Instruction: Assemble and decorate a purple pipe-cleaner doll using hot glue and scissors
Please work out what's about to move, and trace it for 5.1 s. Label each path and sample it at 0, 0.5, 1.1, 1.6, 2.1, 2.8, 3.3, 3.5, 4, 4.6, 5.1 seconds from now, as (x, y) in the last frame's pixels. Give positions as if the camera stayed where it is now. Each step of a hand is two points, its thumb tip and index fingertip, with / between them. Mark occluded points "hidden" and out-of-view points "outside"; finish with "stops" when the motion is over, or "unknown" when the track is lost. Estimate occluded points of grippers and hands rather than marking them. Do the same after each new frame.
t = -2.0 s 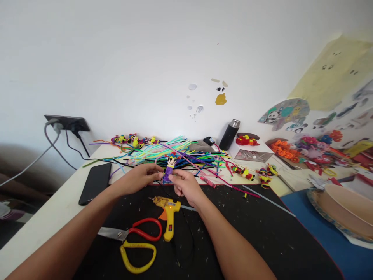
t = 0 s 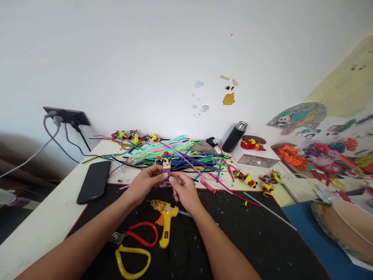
purple pipe-cleaner doll: (166, 168) (167, 169) (167, 169) (167, 169) (153, 159) (142, 196) (141, 197) stops
black pipe cleaner: hidden hidden hidden hidden hidden hidden hidden hidden hidden (183, 175) (194, 168)
left hand: (170, 174)/(166, 174) (170, 172)/(167, 174) (167, 167)/(167, 174) (171, 172)/(167, 173) (158, 161)/(154, 166) (146, 199)/(141, 204) unknown
right hand: (169, 178)/(167, 178) (167, 178)/(167, 181) (167, 179)/(167, 182) (167, 179)/(168, 182) (175, 173)/(173, 176) (179, 171)/(176, 175) (174, 175)/(172, 178) (173, 176)/(171, 180) (184, 172)/(183, 176) (191, 182)/(192, 183) (212, 178)/(209, 182)

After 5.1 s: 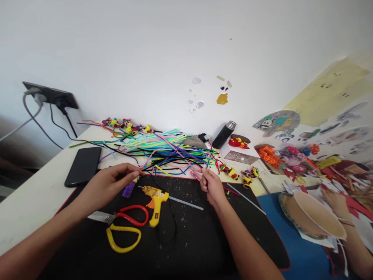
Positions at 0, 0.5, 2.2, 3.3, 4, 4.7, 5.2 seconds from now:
black pipe cleaner: (185, 159) (189, 143) (162, 187) (137, 190) (136, 208) (135, 208) (139, 212)
yellow hot glue gun: (157, 201) (157, 201) (157, 201) (157, 201) (157, 201) (158, 201) (191, 195)
left hand: (143, 174)/(139, 178) (176, 186)/(176, 183) (156, 177)/(164, 155) (128, 199)/(130, 196) (126, 215)/(134, 211) (129, 215)/(135, 212) (131, 218)/(137, 217)
right hand: (201, 168)/(197, 172) (200, 169)/(195, 175) (177, 191)/(172, 199) (152, 214)/(154, 211) (157, 217)/(158, 216) (148, 224)/(153, 213) (186, 213)/(188, 208)

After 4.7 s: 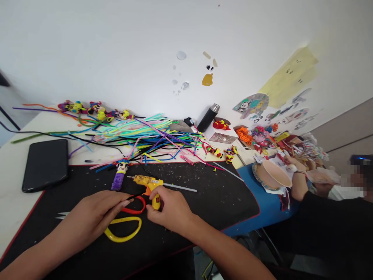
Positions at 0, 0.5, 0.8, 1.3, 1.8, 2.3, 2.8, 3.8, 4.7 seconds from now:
black pipe cleaner: (132, 198) (137, 201) (137, 200) (133, 198) (125, 195) (108, 186) (108, 185) (119, 215) (125, 191)
yellow hot glue gun: (153, 187) (186, 177) (208, 177) stops
scissors with red and yellow handles: (117, 219) (117, 219) (117, 219) (117, 219) (117, 219) (117, 217) (122, 223) (145, 204) (156, 175)
left hand: (127, 205)/(132, 202) (130, 208)/(134, 206) (129, 209)/(135, 204) (127, 207)/(133, 200) (121, 202)/(125, 196) (111, 188)/(114, 192) (112, 188)/(112, 194) (137, 174)/(143, 179) (139, 149)/(137, 156)
right hand: (148, 210)/(150, 199) (183, 193)/(184, 188) (205, 187)/(207, 186) (176, 193)/(179, 186) (188, 171)/(190, 171) (124, 234)/(128, 209) (135, 230)/(135, 220) (144, 215)/(151, 207) (162, 168)/(150, 174)

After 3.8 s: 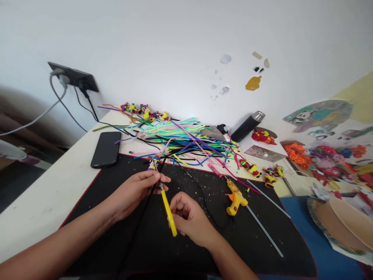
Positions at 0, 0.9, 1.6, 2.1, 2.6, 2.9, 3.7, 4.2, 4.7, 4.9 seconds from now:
black pipe cleaner: (143, 210) (152, 187) (137, 187) (137, 186) (138, 190) (140, 191) (142, 197) stops
scissors with red and yellow handles: (167, 205) (183, 178) (185, 184) (182, 185) (183, 185) (182, 187) (180, 189) stops
left hand: (165, 174)/(169, 180) (170, 150)/(168, 156) (168, 152)/(165, 159) (166, 148)/(164, 155) (168, 153)/(165, 159) (169, 155)/(166, 160) (173, 160)/(170, 165) stops
right hand: (164, 218)/(172, 211) (188, 174)/(175, 177) (191, 172)/(174, 178) (188, 186)/(170, 173) (179, 179)/(171, 180) (176, 183)/(171, 182) (170, 184)/(168, 184) (168, 183)/(167, 185) (168, 184)/(167, 185) (166, 186)/(167, 185)

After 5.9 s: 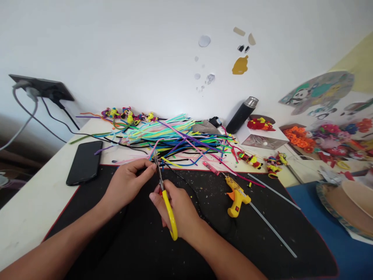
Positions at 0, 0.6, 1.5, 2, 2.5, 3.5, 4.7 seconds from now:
black pipe cleaner: (125, 214) (124, 227) (117, 225) (120, 225) (121, 228) (117, 226) (115, 224)
scissors with red and yellow handles: (166, 198) (169, 211) (188, 208) (187, 208) (185, 205) (176, 211) (173, 212)
left hand: (157, 166)/(154, 174) (155, 183)/(154, 191) (152, 178)/(154, 182) (160, 181)/(159, 183) (163, 183)/(162, 187) (163, 179)/(160, 184) (163, 179)/(158, 186)
right hand: (150, 197)/(155, 198) (153, 210)/(160, 214) (190, 194)/(171, 202) (176, 201)/(171, 204) (171, 200)/(169, 202) (158, 209)/(160, 210) (155, 211)/(159, 212)

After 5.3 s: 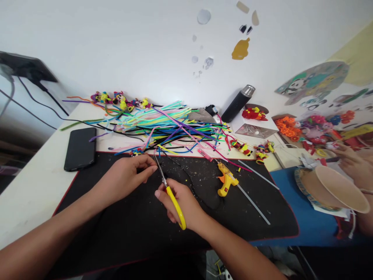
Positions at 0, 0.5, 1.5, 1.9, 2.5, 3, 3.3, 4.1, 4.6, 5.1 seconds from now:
black pipe cleaner: (117, 205) (112, 210) hidden hidden hidden (153, 167) (154, 169) (155, 172) (159, 175) (157, 179)
scissors with red and yellow handles: (170, 192) (167, 193) (178, 190) (176, 194) (177, 191) (177, 177) (174, 176) (175, 178) (178, 175) (175, 178)
left hand: (157, 167)/(154, 172) (152, 174)/(150, 180) (148, 162)/(148, 159) (152, 158)/(154, 156) (159, 159)/(157, 159) (161, 169)/(159, 171) (157, 173)/(159, 172) (160, 176)/(159, 176) (156, 175)/(156, 178) (157, 181)/(157, 180)
right hand: (153, 193)/(159, 195) (148, 194)/(159, 198) (169, 183)/(167, 189) (165, 190)/(164, 194) (167, 185)/(166, 190) (165, 171)/(166, 173) (161, 170)/(164, 173) (162, 173)/(165, 176) (165, 171)/(168, 173) (162, 174)/(165, 178)

